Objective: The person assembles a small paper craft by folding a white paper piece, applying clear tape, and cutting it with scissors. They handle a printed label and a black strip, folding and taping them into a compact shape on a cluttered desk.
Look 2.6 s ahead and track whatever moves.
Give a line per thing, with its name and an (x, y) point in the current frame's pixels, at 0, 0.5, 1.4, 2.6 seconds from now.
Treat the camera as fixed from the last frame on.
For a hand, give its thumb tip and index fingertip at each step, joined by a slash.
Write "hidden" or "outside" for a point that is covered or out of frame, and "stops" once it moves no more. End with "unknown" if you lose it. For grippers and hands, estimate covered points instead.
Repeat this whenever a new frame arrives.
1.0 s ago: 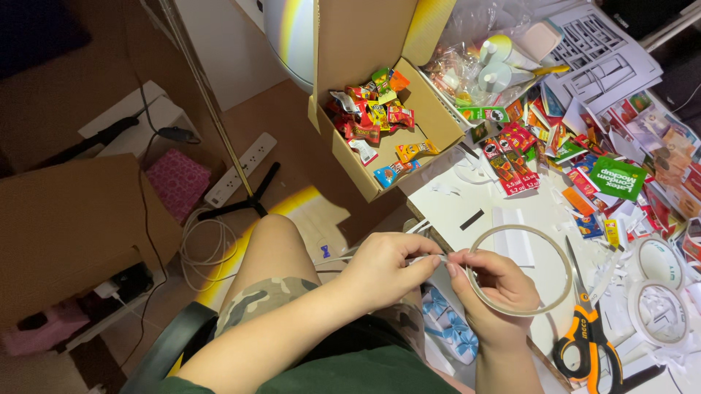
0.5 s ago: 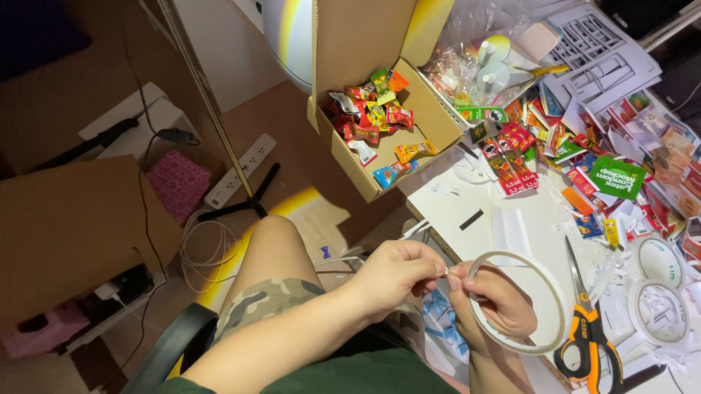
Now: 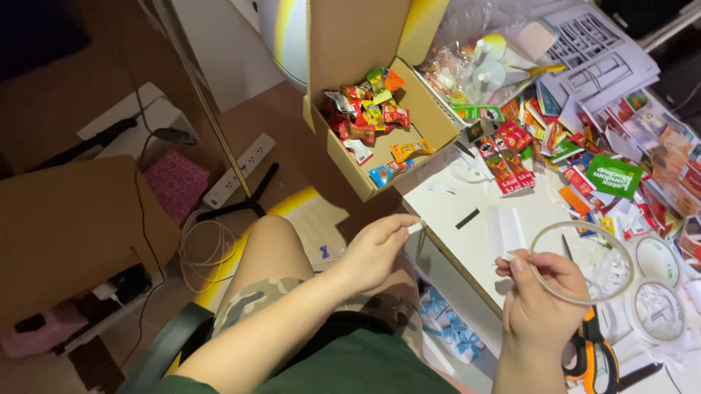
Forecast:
thin tape roll: (580, 263) (558, 246) (560, 260) (509, 260)
small white piece of tape: (415, 228) (422, 210) stops
small black strip with a white back: (468, 219) (468, 219) (450, 240) (447, 236)
left hand: (404, 229)/(420, 221) (414, 214)/(407, 214) (419, 252)/(427, 258) (445, 264)/(440, 274)
right hand: (518, 258)/(535, 258) (499, 241)/(505, 237) (502, 252)/(509, 249) (453, 268)/(461, 259)

